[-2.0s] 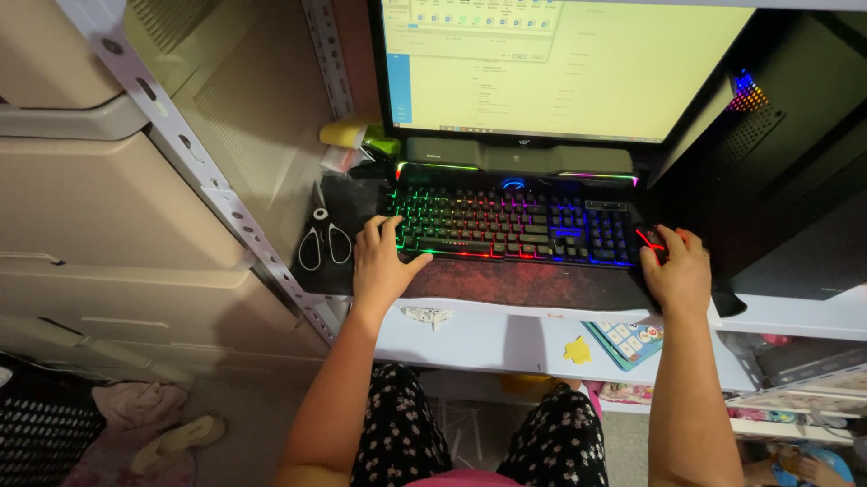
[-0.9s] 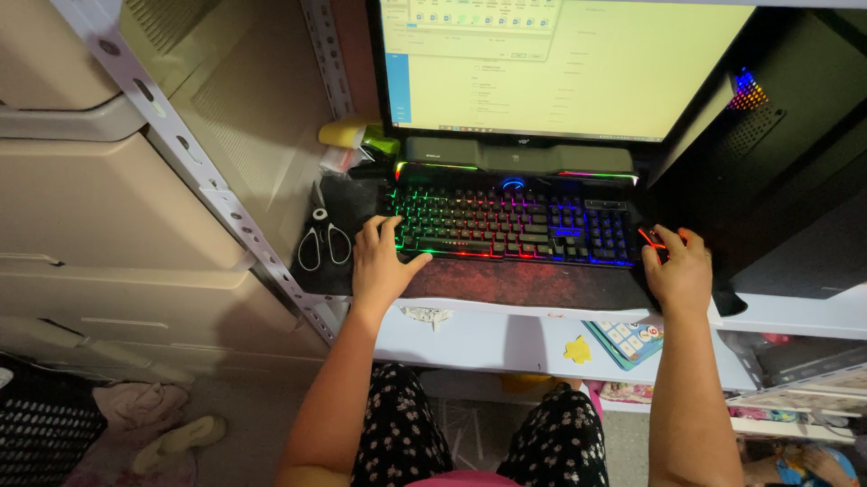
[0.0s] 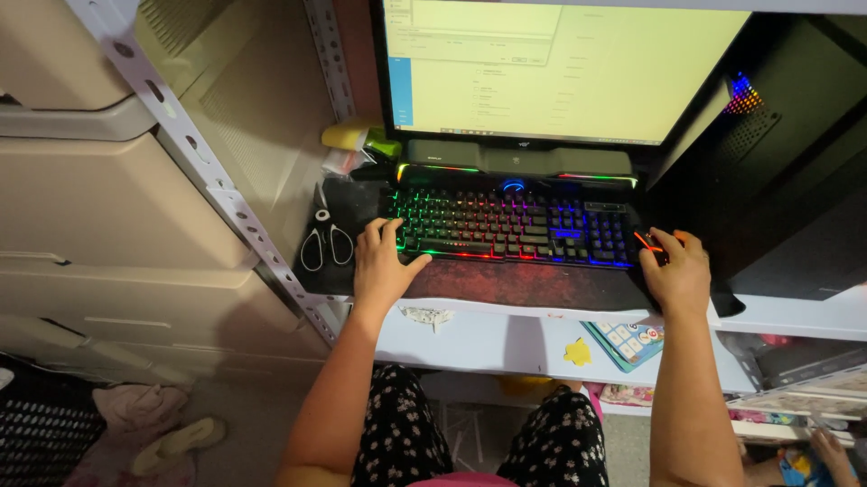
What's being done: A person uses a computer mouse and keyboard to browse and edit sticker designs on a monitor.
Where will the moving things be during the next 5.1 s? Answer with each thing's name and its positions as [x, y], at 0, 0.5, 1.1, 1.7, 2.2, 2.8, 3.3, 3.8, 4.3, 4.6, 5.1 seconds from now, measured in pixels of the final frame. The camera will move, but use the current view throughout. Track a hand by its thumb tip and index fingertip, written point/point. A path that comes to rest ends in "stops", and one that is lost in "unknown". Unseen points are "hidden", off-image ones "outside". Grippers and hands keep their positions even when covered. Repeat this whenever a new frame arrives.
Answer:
left hand: [427, 262]/[400, 224] [427, 262]/[401, 225] [427, 262]/[400, 225] [427, 262]/[400, 224] [428, 258]/[401, 223] [429, 258]/[400, 223] [445, 263]/[423, 218] stops
right hand: [646, 250]/[655, 228] [648, 250]/[656, 228] [648, 251]/[657, 228] [649, 250]/[661, 224] [650, 250]/[657, 228] [652, 253]/[659, 226] [521, 251]/[542, 209] [503, 240]/[528, 213] [501, 235]/[526, 212] [453, 255]/[466, 211] [434, 265]/[443, 231]

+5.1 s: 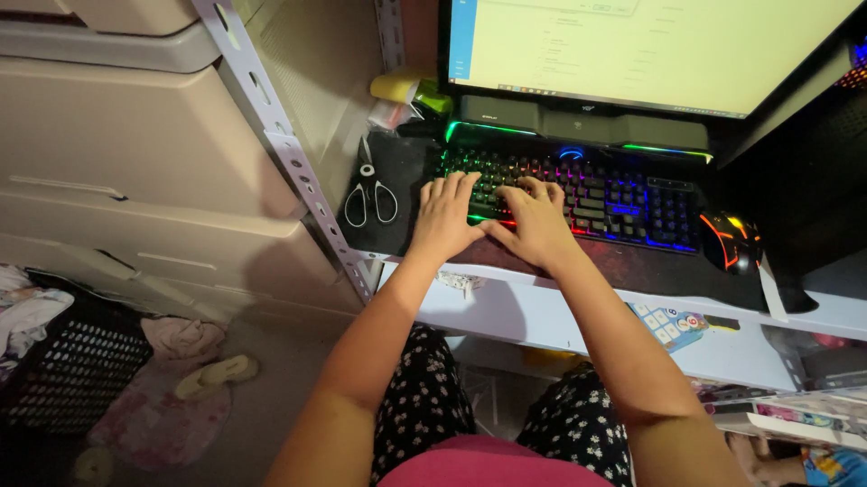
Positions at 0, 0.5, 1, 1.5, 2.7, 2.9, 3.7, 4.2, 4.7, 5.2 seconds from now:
black gaming mouse with red-orange lights: [732, 242] [732, 242] [724, 231] stops
left hand: [487, 228]/[477, 175] [492, 223]/[475, 177] [491, 219]/[471, 176] [487, 215]/[466, 179] [488, 211]/[466, 181] [488, 211]/[466, 180] [486, 204]/[458, 160] [485, 211]/[462, 163] stops
right hand: [482, 227]/[495, 192] [585, 218]/[608, 193] [714, 222]/[724, 209] [711, 233]/[731, 213] [703, 230]/[722, 204] stops

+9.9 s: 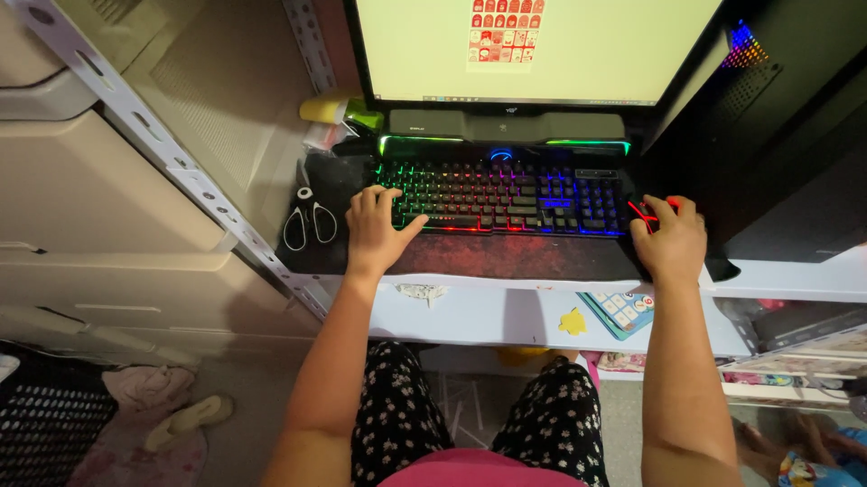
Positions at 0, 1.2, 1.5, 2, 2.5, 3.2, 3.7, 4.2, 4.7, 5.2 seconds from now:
left hand: [423, 220]/[398, 197] [423, 220]/[399, 199] [423, 229]/[392, 198] [435, 237]/[397, 201] [426, 231]/[387, 196] [425, 230]/[382, 194] stops
right hand: [640, 219]/[648, 196] [643, 213]/[661, 188] [638, 213]/[654, 191] [639, 215]/[655, 192] [641, 219]/[655, 194] [641, 220]/[664, 187] [640, 221]/[659, 195] stops

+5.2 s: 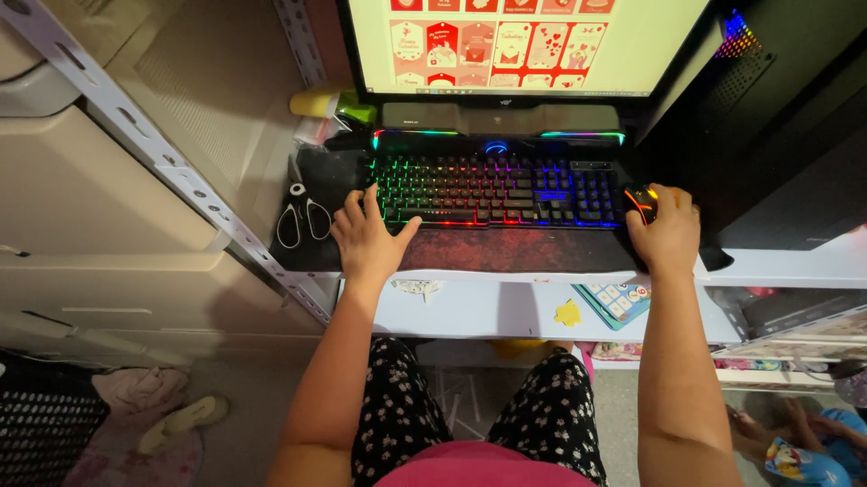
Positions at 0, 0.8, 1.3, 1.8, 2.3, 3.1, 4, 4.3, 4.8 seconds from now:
right hand: [635, 211]/[653, 184] [632, 213]/[635, 192] [636, 211]/[642, 186] [636, 209]/[643, 186] [635, 210]/[646, 185] [635, 208]/[658, 185] [628, 204]/[639, 181] [629, 203]/[641, 179] [635, 202]/[649, 181]

